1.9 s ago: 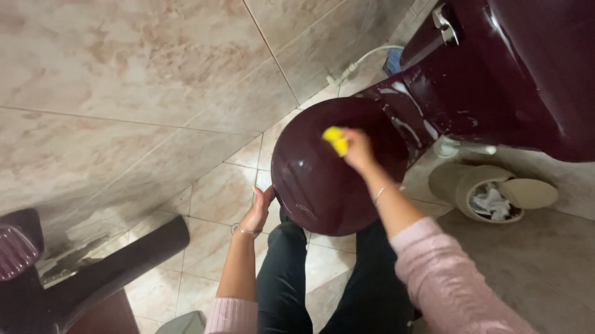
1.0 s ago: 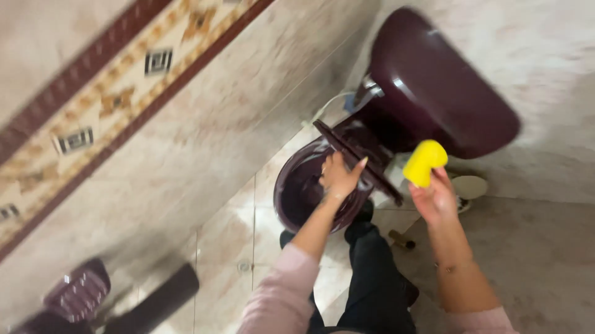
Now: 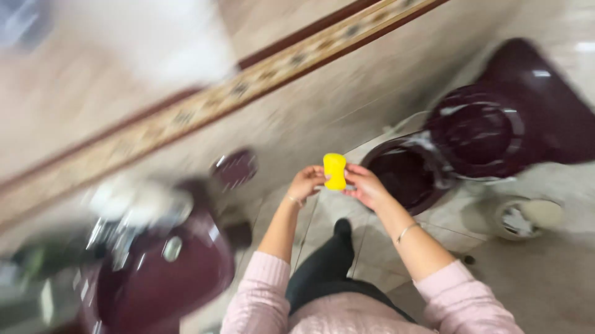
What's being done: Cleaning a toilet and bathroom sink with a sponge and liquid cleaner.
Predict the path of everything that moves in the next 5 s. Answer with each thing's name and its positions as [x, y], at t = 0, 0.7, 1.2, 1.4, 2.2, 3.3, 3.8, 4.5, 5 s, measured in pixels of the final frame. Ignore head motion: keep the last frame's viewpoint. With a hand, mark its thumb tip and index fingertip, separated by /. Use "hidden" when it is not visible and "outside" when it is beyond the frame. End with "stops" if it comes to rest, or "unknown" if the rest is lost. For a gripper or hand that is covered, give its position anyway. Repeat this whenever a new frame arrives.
yellow and green sponge: [335, 172] [174, 263] [178, 257] [177, 256] [174, 257] [178, 251] [177, 254] [162, 262] [188, 251]
chrome faucet knob: hidden [116, 234] [146, 213] [147, 214] [135, 217] stops
left hand: [328, 179]/[326, 174] [172, 268]/[171, 266] [172, 261]/[173, 257] [171, 259]/[173, 255] [182, 262]/[179, 251] [166, 260]/[174, 256] [174, 255]/[168, 251] [139, 265]/[138, 261] [160, 264]/[160, 260]
right hand: [346, 175]/[342, 168] [144, 261]/[123, 251] [154, 222]/[150, 215] [156, 222]/[153, 217] [168, 267]/[167, 238] [171, 248]/[185, 241] [177, 241]/[174, 242] [158, 246]/[151, 248] [183, 241]/[179, 237]

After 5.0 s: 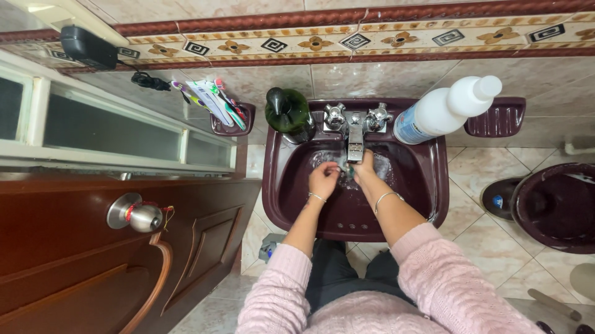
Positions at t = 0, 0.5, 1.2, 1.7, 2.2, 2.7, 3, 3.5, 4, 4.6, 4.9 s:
yellow and green sponge: [351, 168] [347, 170] [371, 150] [348, 164] [344, 163] [350, 169] [350, 169] [345, 166] [350, 166] [345, 159] [345, 160]
left hand: [338, 169]/[337, 164] [340, 166]/[329, 167] [335, 169]/[328, 159] [329, 170]/[325, 163] [328, 172]/[324, 166] [339, 167]/[334, 163] [343, 169]/[336, 157] [327, 167]/[319, 152] [325, 168]/[317, 155] stops
right hand: [350, 156]/[349, 150] [363, 149]/[342, 157] [366, 151]/[373, 147] [347, 154]/[348, 150] [344, 157]/[344, 154] [350, 157]/[343, 158] [359, 158]/[346, 157] [350, 153]/[339, 153] [357, 150]/[342, 150] [346, 153]/[344, 149] [347, 159]/[346, 152]

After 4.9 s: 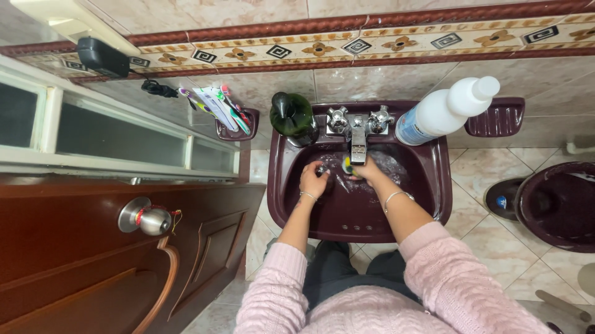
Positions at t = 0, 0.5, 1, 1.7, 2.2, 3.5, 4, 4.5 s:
yellow and green sponge: [349, 165] [351, 169] [351, 170] [358, 181] [365, 168] outside outside outside
left hand: [328, 171]/[321, 163] [334, 173]/[329, 164] [334, 177]/[328, 169] [387, 125]/[380, 113] [379, 116]/[387, 107] outside outside outside
right hand: [350, 164]/[349, 157] [362, 154]/[345, 158] [354, 162]/[352, 157] [353, 167]/[351, 163] [365, 168]/[366, 172] outside outside outside

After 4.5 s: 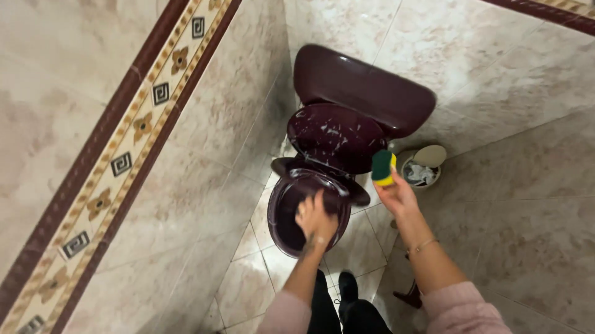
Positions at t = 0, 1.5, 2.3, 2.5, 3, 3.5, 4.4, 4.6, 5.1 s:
yellow and green sponge: [383, 168] [300, 160] [295, 140] [302, 171] [314, 133] [325, 147] [352, 131] [341, 157] [361, 142]
maroon toilet seat ring: [320, 183] [314, 205] [312, 206] [313, 206] [311, 207] [310, 205] [307, 204] [306, 204] [302, 201]
left hand: [334, 214]/[320, 190] [290, 272]/[291, 261] [286, 275]/[287, 264] [289, 278]/[288, 263] [287, 279]/[287, 264] [290, 285]/[287, 264] [287, 284]/[281, 260] [285, 285]/[279, 260] [281, 278]/[273, 252]
right hand: [393, 169]/[387, 162] [306, 160]/[302, 157] [299, 144]/[301, 136] [308, 169]/[307, 166] [321, 137]/[318, 135] [337, 155]/[330, 152] [363, 139]/[359, 133] [346, 161]/[347, 156] [367, 152]/[363, 149]

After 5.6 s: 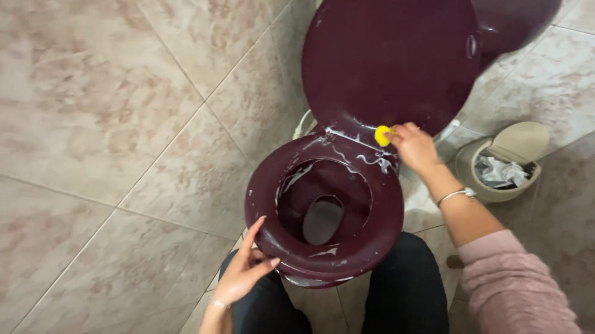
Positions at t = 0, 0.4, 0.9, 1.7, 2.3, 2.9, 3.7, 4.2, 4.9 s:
yellow and green sponge: [383, 135] [408, 89] [419, 63] [369, 147] [338, 139] [359, 148] [272, 192] [288, 196] [287, 191]
left hand: [275, 264]/[263, 220] [265, 234]/[252, 196] [264, 227]/[256, 189] [268, 236]/[255, 198] [271, 239]/[255, 201] [272, 242]/[254, 205] [244, 218]/[258, 215] [234, 217]/[256, 213] [237, 211]/[255, 207]
right hand: [397, 140]/[387, 133] [413, 98]/[411, 90] [433, 81]/[430, 76] [378, 149]/[374, 146] [343, 143]/[342, 122] [354, 165]/[355, 153] [281, 195]/[270, 184] [302, 200]/[294, 195] [293, 197]/[291, 177]

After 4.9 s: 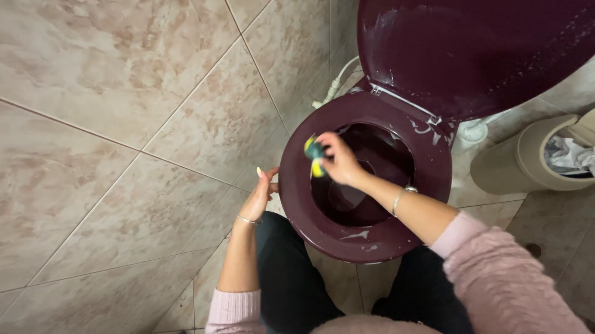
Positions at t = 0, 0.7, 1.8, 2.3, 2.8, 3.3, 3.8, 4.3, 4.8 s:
yellow and green sponge: [315, 154] [411, 177] [403, 158] [446, 149] [443, 145] [338, 248] [396, 193] [315, 176] outside
maroon toilet seat ring: [364, 176] [363, 177] [363, 177] [361, 178] [360, 179] [358, 180] [358, 178] [362, 173] [421, 105]
left hand: [260, 171]/[279, 167] [266, 175]/[280, 172] [269, 177]/[280, 175] [264, 176]/[278, 174] [261, 172]/[275, 171] [268, 175]/[279, 175] [265, 171]/[275, 171] [269, 163]/[275, 162] [334, 80]/[331, 68]
right hand: [321, 161]/[322, 139] [421, 175]/[407, 180] [420, 159]/[399, 154] [460, 156]/[439, 140] [448, 157]/[435, 138] [362, 237]/[340, 223] [404, 190]/[405, 187] [317, 168]/[317, 163] outside

